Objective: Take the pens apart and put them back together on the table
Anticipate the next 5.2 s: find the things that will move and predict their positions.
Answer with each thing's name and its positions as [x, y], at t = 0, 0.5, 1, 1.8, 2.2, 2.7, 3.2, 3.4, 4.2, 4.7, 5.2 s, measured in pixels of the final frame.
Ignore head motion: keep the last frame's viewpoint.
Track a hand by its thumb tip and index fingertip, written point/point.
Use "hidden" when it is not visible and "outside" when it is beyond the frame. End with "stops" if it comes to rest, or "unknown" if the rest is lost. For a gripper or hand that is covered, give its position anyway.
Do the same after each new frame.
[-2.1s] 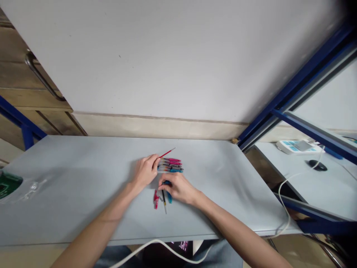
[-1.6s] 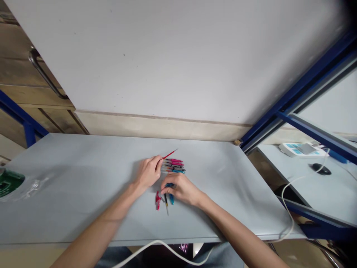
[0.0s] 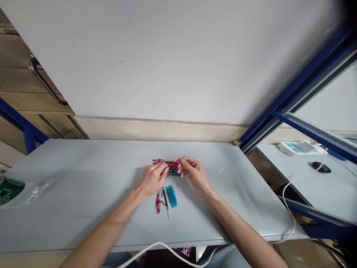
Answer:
clear pen barrel with blue end: [163, 170] [163, 168] [157, 167] [154, 200] stops
red ink refill: [175, 162] [188, 160] [166, 197] stops
clear pen barrel with blue end: hidden hidden hidden [165, 171] [168, 166] [164, 165] [166, 165] [165, 164] [161, 165] stops
blue pen cap: [174, 174] [174, 174] [176, 173] [178, 172] [177, 167] [175, 165] [178, 166] [177, 169] [171, 185] [170, 189] [174, 182]
left hand: [167, 168]/[168, 171] [166, 167]/[167, 166] [159, 164]/[159, 164] [165, 174]/[166, 166] [167, 166]/[169, 171] [160, 167]/[170, 166] [164, 166]/[169, 167] [168, 165]/[169, 167] [164, 164]/[166, 168] stops
right hand: [182, 159]/[179, 163] [194, 152]/[191, 159] [166, 181]/[171, 187] [172, 173]/[172, 173] [175, 165]/[173, 170] [172, 167]/[170, 162] [175, 164]/[174, 167] [175, 165]/[170, 166] [161, 187]/[160, 186] [162, 193]/[160, 197] [165, 185]/[164, 185]

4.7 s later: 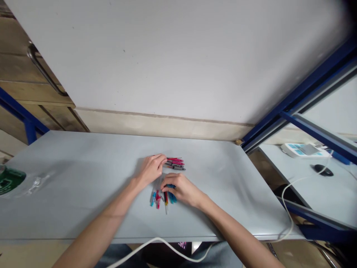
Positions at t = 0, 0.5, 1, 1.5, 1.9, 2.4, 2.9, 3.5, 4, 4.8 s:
clear pen barrel with blue end: [161, 161] [161, 160] [162, 161] [163, 161] [164, 162] [164, 161] [162, 162] [155, 162] [150, 194] [150, 194]
blue pen cap: [171, 186] [175, 179] [179, 178] [178, 188] [179, 191] stops
red ink refill: [173, 159] [173, 158] [173, 158] [173, 157] [176, 159] [187, 153] [168, 178] [168, 190] stops
clear pen barrel with black end: hidden hidden hidden hidden hidden hidden hidden hidden [164, 167] [170, 162]
left hand: [164, 160]/[166, 164] [165, 160]/[167, 164] [165, 159]/[167, 163] [166, 159]/[168, 163] [168, 161]/[170, 165] [168, 160]/[169, 159] [166, 160]/[167, 160] [158, 159]/[157, 161] [159, 170]/[156, 172] [166, 162]/[167, 167]
right hand: [162, 189]/[160, 193] [166, 181]/[164, 182] [177, 178]/[174, 179] [177, 176]/[178, 180] [184, 154]/[181, 156] [192, 144]/[190, 150] [169, 165]/[171, 173] [164, 176]/[171, 180] [173, 168]/[177, 169] [178, 161]/[175, 161]

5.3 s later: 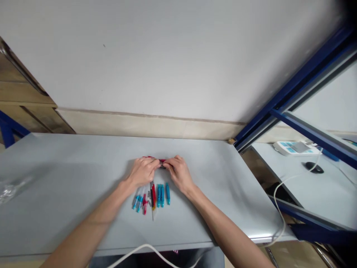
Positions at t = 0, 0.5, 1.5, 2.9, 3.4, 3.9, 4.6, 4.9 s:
clear pen barrel with black end: [157, 164] [152, 163] [149, 162] [150, 163] [150, 163] [150, 163] [153, 165] [148, 164]
black pen cap: [166, 165] [170, 163] hidden hidden hidden [182, 193] [170, 192] [170, 192]
red ink refill: hidden hidden [162, 159] [164, 160] [164, 160] [164, 159] [167, 157] [157, 174]
left hand: [155, 166]/[157, 170] [154, 163]/[153, 167] [147, 165]/[155, 165] [151, 163]/[156, 165] [151, 163]/[156, 164] [150, 164]/[154, 167] [157, 164]/[161, 165] [153, 160]/[154, 161]
right hand: [164, 164]/[162, 168] [173, 163]/[167, 166] [159, 173]/[158, 179] [148, 199]/[146, 206] [149, 202]/[147, 207] [177, 179]/[176, 185] [176, 151]/[174, 155] [158, 160]/[163, 173]

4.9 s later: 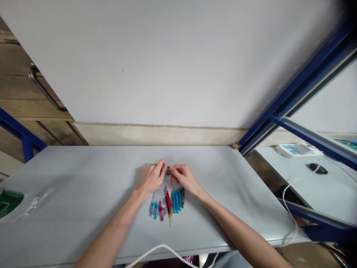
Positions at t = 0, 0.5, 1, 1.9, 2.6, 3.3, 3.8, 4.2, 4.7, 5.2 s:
clear pen barrel with black end: [162, 170] [160, 168] [150, 187] [146, 202] stops
red ink refill: [172, 179] [170, 202] stops
clear pen barrel with black end: hidden [167, 174] [167, 174] [173, 165] [168, 169] [169, 170] [168, 171] [169, 171] [168, 171] [166, 168]
black pen cap: [179, 174] [179, 174] [177, 176] [182, 166] [182, 169] [179, 170] [177, 173] [177, 172] [176, 172] [179, 169]
left hand: [166, 166]/[166, 167] [162, 163]/[162, 165] [151, 183]/[149, 186] [170, 169]/[172, 167] [159, 171]/[166, 173] [161, 174]/[168, 175] [170, 171]/[167, 175] [173, 173]/[168, 174] [166, 171]/[170, 173] [165, 168]/[166, 172]
right hand: [171, 166]/[177, 178] [169, 185]/[174, 191] [176, 175]/[180, 174] [183, 162]/[184, 166] [181, 168]/[178, 168] [176, 172]/[172, 170] [178, 171]/[175, 176] [175, 173]/[171, 173] [176, 171]/[172, 171] [180, 168]/[176, 170]

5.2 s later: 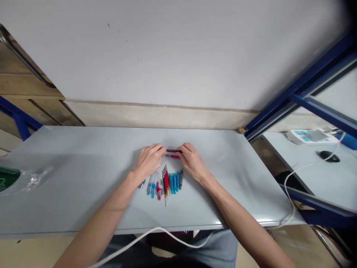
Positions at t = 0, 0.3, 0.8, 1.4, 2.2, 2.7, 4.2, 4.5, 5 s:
clear pen barrel with black end: [163, 151] [155, 147] [157, 150] [158, 151] [158, 150] [157, 149] [159, 150] stops
black pen cap: [178, 152] [182, 153] hidden hidden hidden [189, 161] [188, 189] stops
black ink refill: hidden [166, 145] [168, 149] [169, 149] [166, 143] [165, 142] [191, 144] [174, 166] [170, 173]
left hand: [164, 151]/[165, 155] [152, 148]/[158, 152] [156, 151]/[162, 154] [157, 151]/[162, 155] [160, 149]/[161, 154] [159, 148]/[160, 153] [163, 149]/[166, 147] stops
right hand: [179, 152]/[175, 153] [181, 152]/[179, 156] [163, 177]/[157, 182] [162, 178]/[159, 183] [160, 183]/[159, 189] [187, 159]/[186, 167] [201, 138]/[197, 142] [176, 152]/[176, 158] [169, 161]/[170, 165]

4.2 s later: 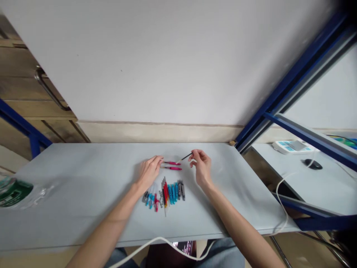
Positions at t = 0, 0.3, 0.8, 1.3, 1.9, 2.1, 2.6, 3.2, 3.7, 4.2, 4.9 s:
clear pen barrel with black end: [158, 162] [158, 162] [158, 164] [156, 163] [146, 187] [141, 197] stops
black ink refill: [186, 156] [171, 176] [168, 183] [168, 190] stops
left hand: [162, 161]/[164, 160] [161, 161]/[163, 160] [162, 162]/[163, 160] [160, 161]/[158, 162] [152, 175]/[150, 179] [154, 172]/[153, 174] [163, 167]/[162, 172] [160, 165]/[160, 170] stops
right hand: [194, 151]/[191, 154] [173, 163]/[173, 169] [167, 171]/[168, 176] [168, 175]/[171, 180] [168, 175]/[169, 178] [166, 176]/[170, 181] [166, 175]/[169, 181] [164, 178]/[163, 184] [163, 180]/[163, 187] stops

